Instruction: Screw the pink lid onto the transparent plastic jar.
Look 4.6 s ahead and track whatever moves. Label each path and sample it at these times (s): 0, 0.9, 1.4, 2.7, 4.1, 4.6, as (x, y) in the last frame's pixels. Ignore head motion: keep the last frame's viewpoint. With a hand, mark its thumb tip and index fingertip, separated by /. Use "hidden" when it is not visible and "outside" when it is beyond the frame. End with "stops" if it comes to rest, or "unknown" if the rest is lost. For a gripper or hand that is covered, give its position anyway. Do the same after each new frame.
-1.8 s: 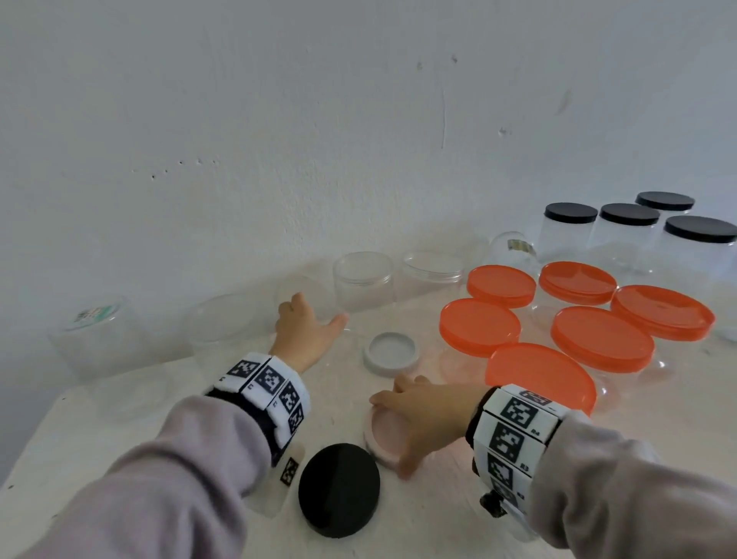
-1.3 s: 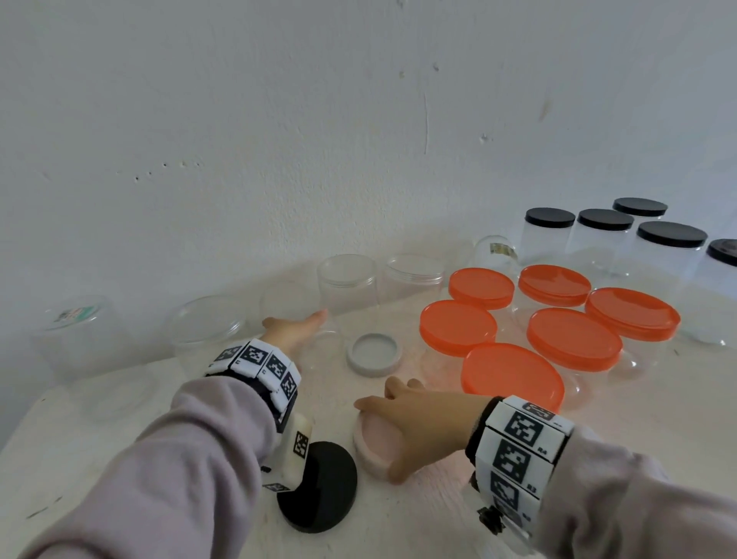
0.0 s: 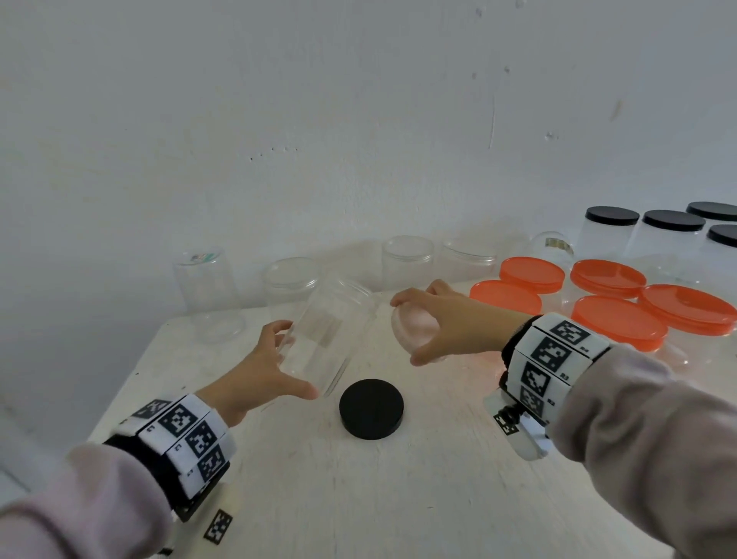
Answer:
pink lid: (415, 327) (384, 322) (310, 296) (300, 306) stops
transparent plastic jar with threaded neck: (326, 334) (291, 360) (302, 366) stops
left hand: (320, 395)/(295, 325) (304, 436)/(279, 352) (330, 368)/(307, 308) (327, 365)/(300, 307) (327, 367)/(306, 313) (326, 367)/(304, 312)
right hand: (408, 359)/(388, 300) (374, 354)/(353, 290) (301, 329)/(269, 265) (261, 332)/(255, 284) (274, 341)/(257, 293) (268, 335)/(260, 292)

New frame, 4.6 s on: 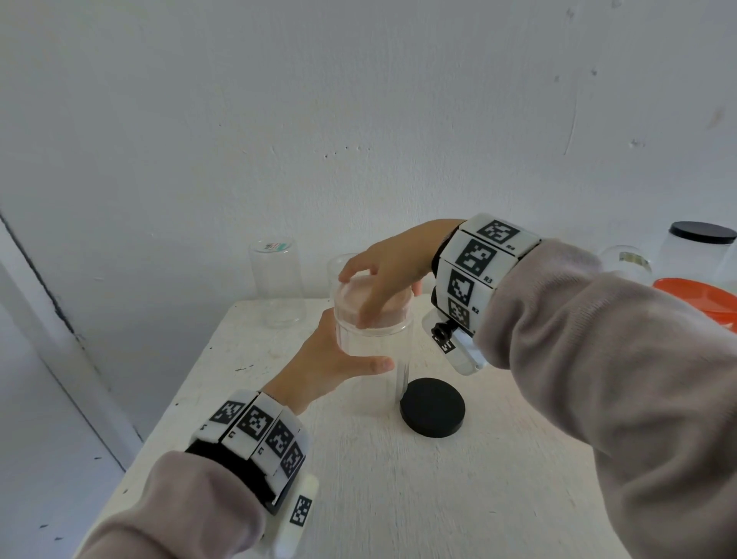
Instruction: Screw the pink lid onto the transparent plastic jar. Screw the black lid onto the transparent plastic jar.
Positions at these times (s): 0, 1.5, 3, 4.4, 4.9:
pink lid: (373, 301) (371, 302) (388, 289) (434, 248) (434, 248)
transparent plastic jar with threaded neck: (374, 357) (373, 356) (384, 341) (433, 292) (433, 292)
tall transparent jar with small base sticker: (278, 282) (278, 282) (281, 283) (319, 295) (323, 317)
left hand: (396, 360)/(380, 304) (402, 361)/(380, 299) (298, 257)/(271, 235) (277, 289)/(281, 313) (331, 346)/(323, 343)
right hand: (348, 323)/(337, 282) (341, 320)/(338, 279) (366, 326)/(366, 265) (439, 310)/(477, 256) (410, 431)/(404, 373)

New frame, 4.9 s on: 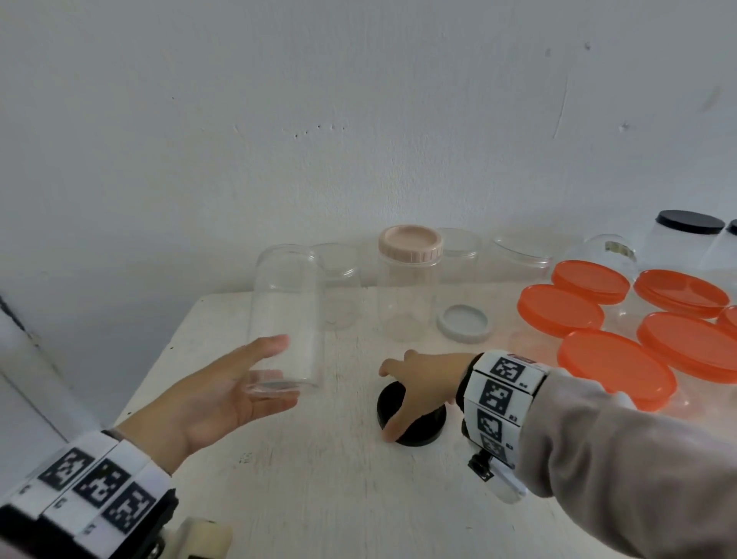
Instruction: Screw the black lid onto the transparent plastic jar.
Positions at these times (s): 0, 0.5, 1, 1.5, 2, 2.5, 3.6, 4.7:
black lid: (411, 414) (436, 370) (444, 298) (401, 319) (397, 329) (395, 331) stops
tall transparent jar with small base sticker: (287, 319) (336, 358) (390, 377) (398, 395) (395, 399) stops
left hand: (293, 355)/(290, 345) (355, 416)/(322, 355) (400, 439)/(372, 365) (423, 382)/(380, 306) (420, 380)/(378, 309) (419, 378)/(377, 312) (418, 379)/(376, 318) (421, 382)/(378, 319)
right hand: (384, 439)/(381, 373) (416, 395)/(406, 343) (423, 313)/(403, 261) (395, 355)/(341, 300) (395, 361)/(335, 314) (362, 358)/(347, 299) (374, 366)/(359, 308) (369, 375)/(353, 313)

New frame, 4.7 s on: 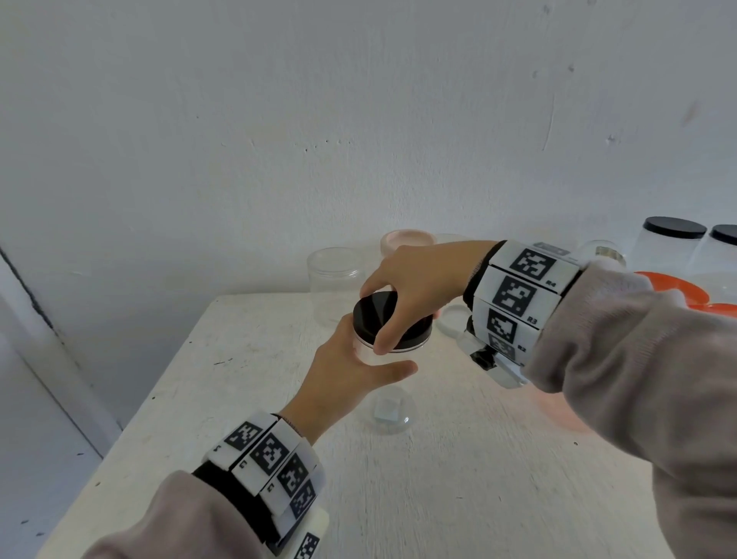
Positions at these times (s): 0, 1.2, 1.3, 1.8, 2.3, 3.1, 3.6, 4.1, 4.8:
right hand: (368, 353)/(355, 304) (352, 342)/(380, 306) (352, 340)/(379, 303) (354, 342)/(381, 303) (358, 346)/(379, 310) (387, 358)/(348, 302) (381, 358)/(354, 302) (377, 358)/(358, 303) (363, 352)/(368, 310)

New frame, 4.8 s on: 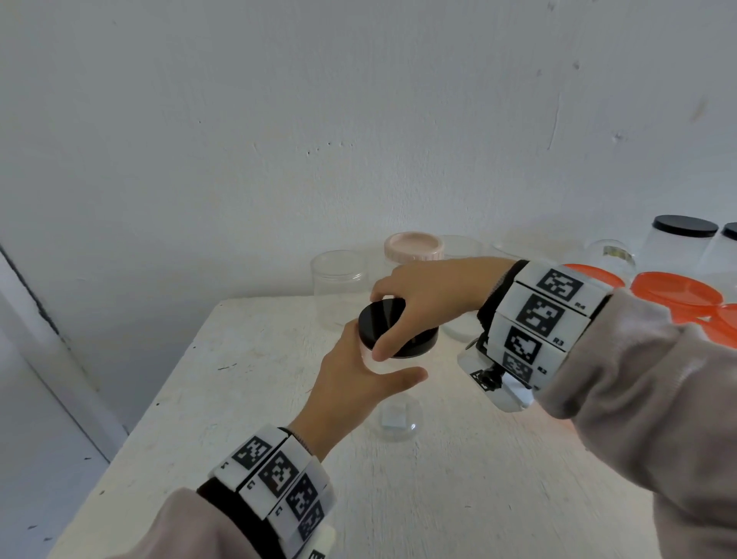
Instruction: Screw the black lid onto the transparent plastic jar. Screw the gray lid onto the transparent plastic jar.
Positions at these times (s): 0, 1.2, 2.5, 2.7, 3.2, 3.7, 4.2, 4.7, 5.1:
black lid: (398, 327) (406, 325) outside outside outside hidden hidden hidden hidden
gray lid: (463, 327) (463, 327) (463, 327) (463, 327) (462, 329) (465, 334) (460, 343) (458, 342) (464, 328)
tall transparent jar with small base sticker: (397, 384) (402, 386) outside outside outside hidden hidden hidden hidden
transparent jar with printed label: (609, 256) (609, 256) (609, 256) (609, 256) (609, 256) (609, 256) (603, 272) (595, 277) (595, 257)
left hand: (425, 371)/(385, 317) (431, 378)/(403, 314) (493, 327)/(452, 296) (494, 328)/(446, 296) (499, 337)/(455, 319) (507, 340)/(464, 311) (501, 344)/(441, 311) (500, 342)/(437, 312) (510, 328)/(459, 316)
right hand: (368, 358)/(372, 315) (381, 350)/(388, 308) outside outside outside (639, 257)/(602, 236) (648, 268)/(581, 262) (636, 284)/(563, 274) (630, 261)/(567, 239)

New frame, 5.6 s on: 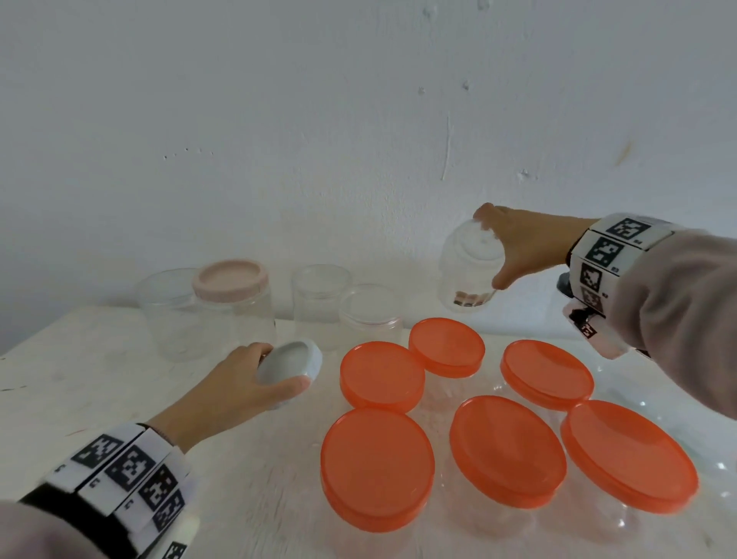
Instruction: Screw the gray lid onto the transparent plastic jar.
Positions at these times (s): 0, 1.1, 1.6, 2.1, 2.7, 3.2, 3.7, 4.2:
gray lid: (289, 367) (14, 344) outside (38, 300) (70, 330) (117, 359) (136, 375) (142, 372)
transparent jar with printed label: (471, 265) (218, 257) (137, 364) (137, 388) (184, 416) (153, 440) (150, 448) (123, 457)
left hand: (310, 381)/(293, 368) (2, 336)/(81, 316) outside/(25, 297) (42, 291)/(72, 292) (67, 342)/(115, 323) (123, 388)/(160, 328) (120, 424)/(184, 306) (125, 470)/(167, 354)
right hand: (492, 288)/(476, 224) (228, 295)/(307, 257) (121, 408)/(205, 383) (116, 497)/(188, 391) (150, 527)/(221, 399) (140, 465)/(201, 356) (138, 469)/(207, 354) (92, 408)/(131, 314)

